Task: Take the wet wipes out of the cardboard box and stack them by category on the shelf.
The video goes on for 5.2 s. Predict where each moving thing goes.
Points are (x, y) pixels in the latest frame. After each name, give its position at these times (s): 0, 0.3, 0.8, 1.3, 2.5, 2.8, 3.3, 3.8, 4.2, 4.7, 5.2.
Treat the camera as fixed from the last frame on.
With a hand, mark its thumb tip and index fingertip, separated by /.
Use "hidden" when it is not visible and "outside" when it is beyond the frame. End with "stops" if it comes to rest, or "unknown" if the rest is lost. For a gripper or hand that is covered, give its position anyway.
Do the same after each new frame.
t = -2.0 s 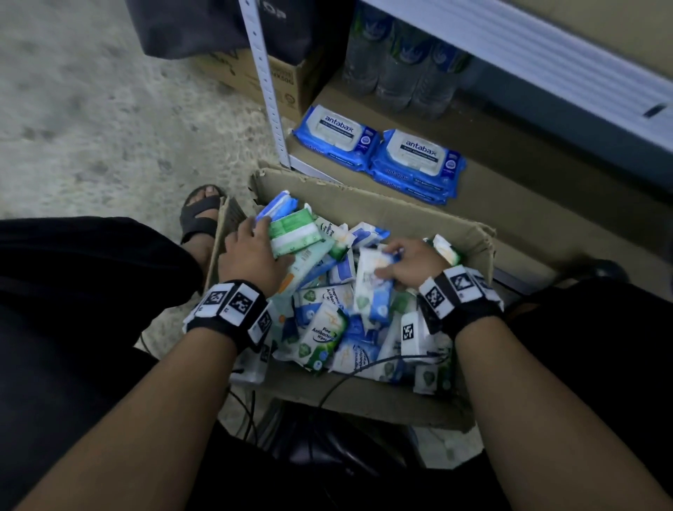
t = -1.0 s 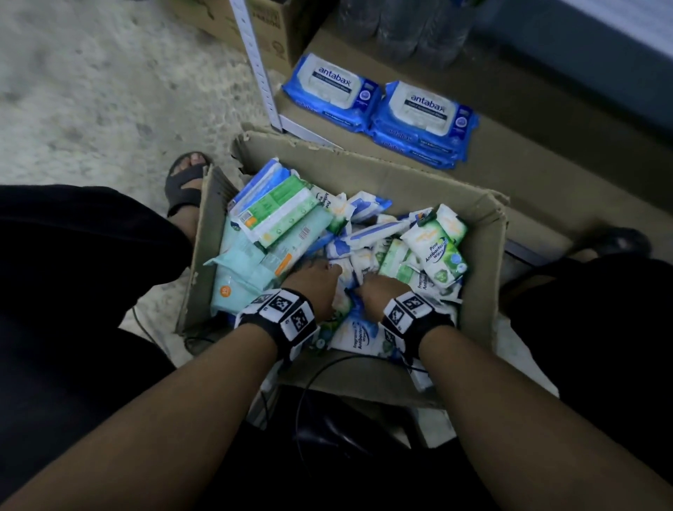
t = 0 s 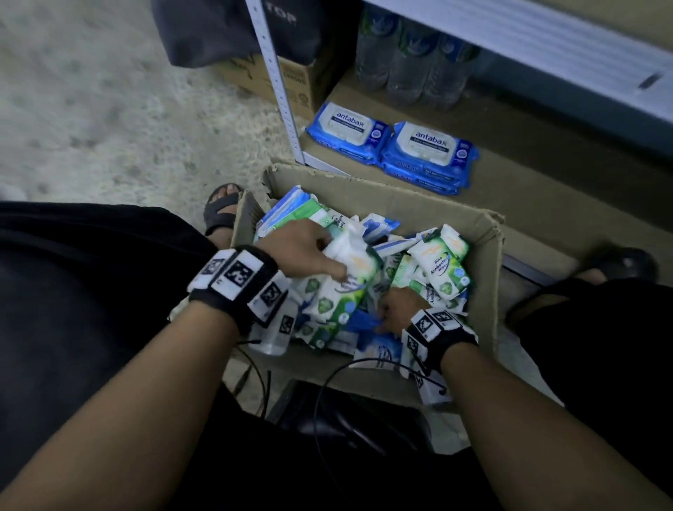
large blue Antabax wipes pack: (361, 321) (371, 321) (411, 281) (413, 270) (414, 272) (465, 255) (470, 267) (455, 284) stops
green and white pine wipes pack: (347, 276) (329, 218) (368, 217) stops
large mint-green wipes pack: (298, 246) (298, 246) (298, 246) (298, 246) (298, 246) (298, 246) (298, 246) (298, 246) (335, 325) (348, 316) (354, 320)
blue wipes pack with orange label: (282, 209) (282, 209) (282, 209) (282, 209) (282, 209) (282, 209) (346, 263) (356, 272) stops
left hand: (346, 271)/(313, 257) (318, 223)/(296, 211) (332, 254)/(314, 223) (320, 272)/(303, 242) (320, 264)/(281, 212) (318, 271)/(284, 222) (347, 323)/(334, 269) (331, 269)/(299, 244) (371, 307)/(345, 306) (395, 330)/(360, 290) (334, 282)/(297, 228)
right hand: (374, 331)/(383, 323) (387, 332)/(393, 328) (437, 282)/(455, 284) (448, 309)/(447, 312) (406, 283)/(444, 258) (450, 259)/(492, 255) (457, 264)/(498, 265) (440, 278)/(481, 285) (439, 279)/(482, 285) stops

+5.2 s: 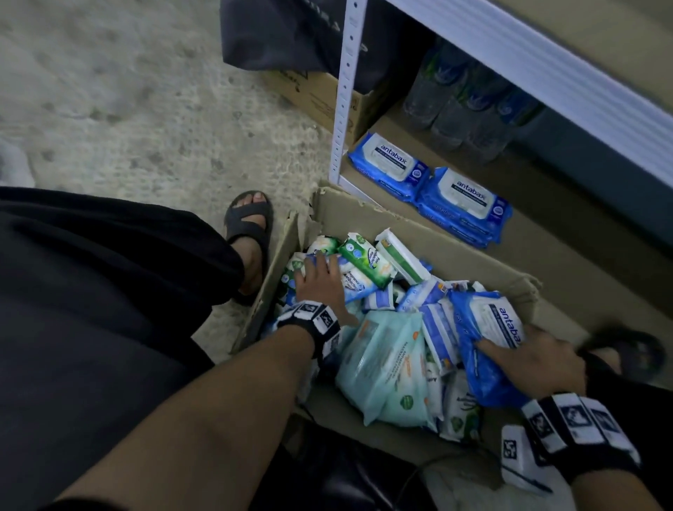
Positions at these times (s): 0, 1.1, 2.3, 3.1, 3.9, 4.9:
large blue Antabax wipes pack: (492, 343) (492, 340) (498, 347) (525, 349) (574, 367) (532, 359)
large mint-green wipes pack: (385, 363) (385, 363) (385, 363) (385, 363) (389, 314) (479, 352)
blue wipes pack with orange label: (442, 334) (442, 334) (442, 334) (442, 334) (442, 334) (467, 325)
left hand: (360, 317)/(329, 253) (401, 313)/(379, 272) (384, 306)/(370, 252) (398, 362)/(383, 307) (348, 302)/(326, 231) (479, 361)/(410, 308)
right hand: (474, 340)/(514, 346) (474, 336)/(513, 346) (483, 341)/(516, 344) (521, 343)/(536, 349) (565, 363)/(582, 360) (516, 363)/(547, 357)

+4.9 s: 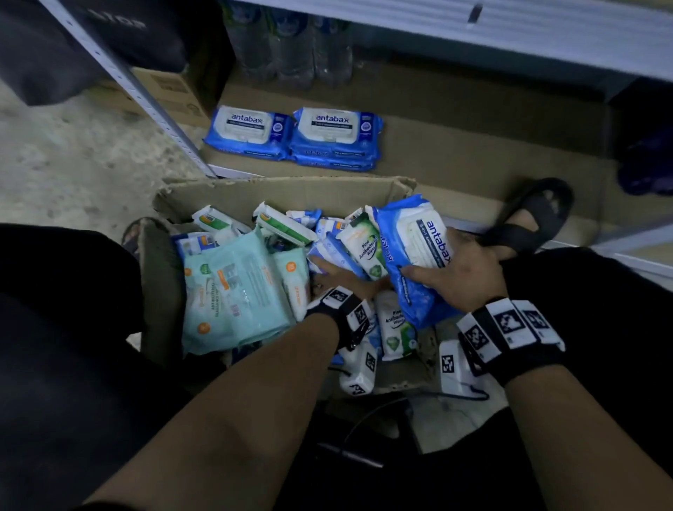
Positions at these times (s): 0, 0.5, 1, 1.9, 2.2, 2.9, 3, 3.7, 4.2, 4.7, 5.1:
large blue Antabax wipes pack: (419, 256) (420, 255) (421, 255) (441, 285) (460, 277) (429, 281) stops
blue wipes pack with orange label: (334, 256) (326, 250) (333, 251) (188, 283) stops
small green striped wipes pack: hidden hidden hidden hidden hidden (342, 272) (342, 272) (367, 259) (359, 272) (230, 284) (229, 291)
left hand: (390, 279)/(316, 260) (365, 276)/(305, 248) (342, 235)/(334, 263) (384, 260)/(356, 229) (390, 261)/(351, 244) (242, 236)/(210, 208) (287, 246)/(268, 220) (370, 266)/(357, 238) (360, 282)/(346, 255) (246, 267)/(211, 235) (240, 277)/(196, 232)
right hand: (403, 267)/(435, 247) (404, 267)/(438, 252) (406, 266)/(435, 251) (427, 296)/(453, 273) (444, 286)/(471, 278) (410, 291)/(441, 269) (410, 291)/(442, 267) (405, 288)/(436, 268) stops

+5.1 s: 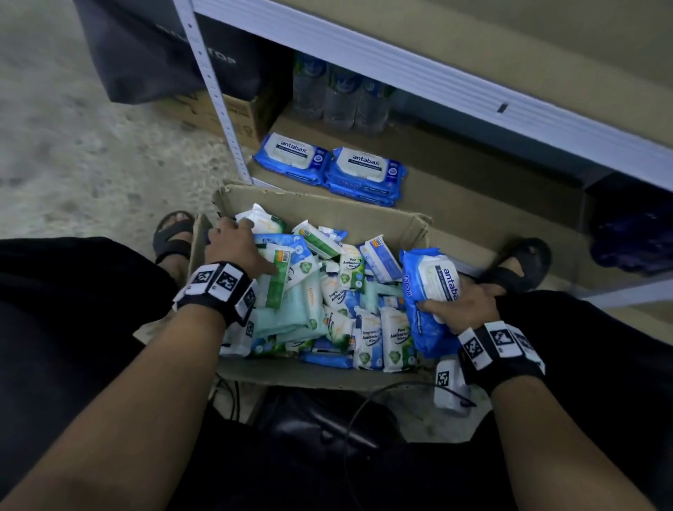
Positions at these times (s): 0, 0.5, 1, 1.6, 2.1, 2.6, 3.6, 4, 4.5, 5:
left hand: (278, 271)/(247, 227) (322, 265)/(324, 237) (367, 281)/(342, 263) (348, 306)/(339, 260) (350, 317)/(340, 274) (333, 313)/(325, 297) (281, 288)/(280, 281) (362, 291)/(353, 267) (351, 295)/(335, 264) (358, 291)/(345, 275)
right hand: (415, 303)/(441, 294) (419, 304)/(446, 295) (413, 300)/(434, 291) (412, 300)/(428, 290) (412, 298)/(429, 289) (409, 298)/(428, 291) (409, 299)/(428, 287) (411, 299)/(432, 288) (411, 298)/(429, 288) (408, 299)/(426, 289)

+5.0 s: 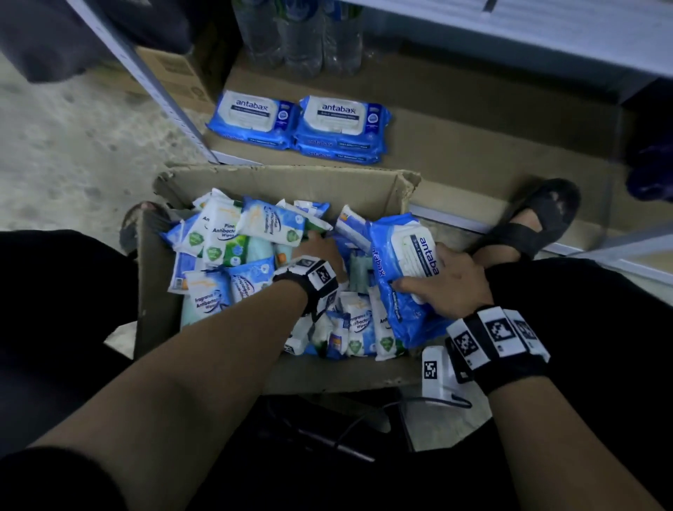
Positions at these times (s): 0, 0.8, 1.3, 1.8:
large blue Antabax wipes pack: hidden (287, 208) (230, 257) (233, 247)
left hand: (343, 271)/(328, 253) (274, 217)/(266, 198) (219, 315)/(216, 269) (250, 281)/(209, 244)
right hand: (393, 282)/(417, 264) (395, 283)/(432, 259) (390, 289)/(428, 269) (408, 286)/(456, 247)

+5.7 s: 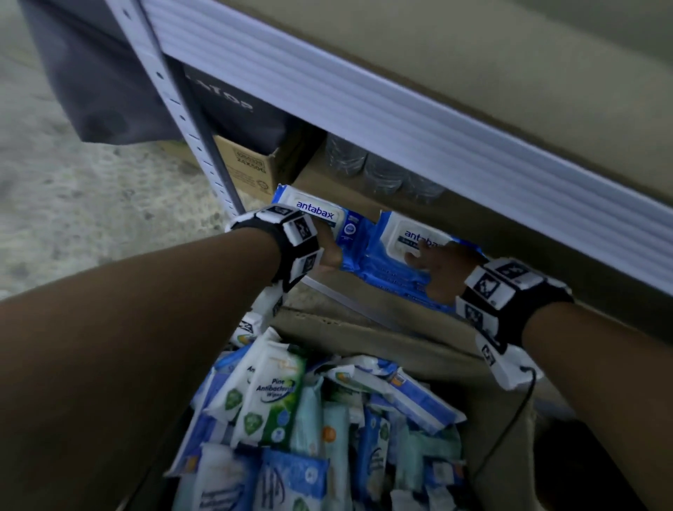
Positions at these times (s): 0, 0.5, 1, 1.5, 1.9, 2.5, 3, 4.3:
small blue and white wipes pack: (223, 479) (223, 479) (223, 479) (223, 479) (223, 479) (246, 487) (263, 502) (319, 412)
small blue and white wipes pack: hidden hidden hidden hidden hidden hidden (410, 414) (446, 427)
right hand: (426, 281)/(410, 250) (492, 372)/(493, 321) (500, 489)/(514, 449) outside/(515, 456) outside/(521, 510) (418, 456)/(431, 417) (416, 453)/(434, 420) (421, 482)/(452, 441)

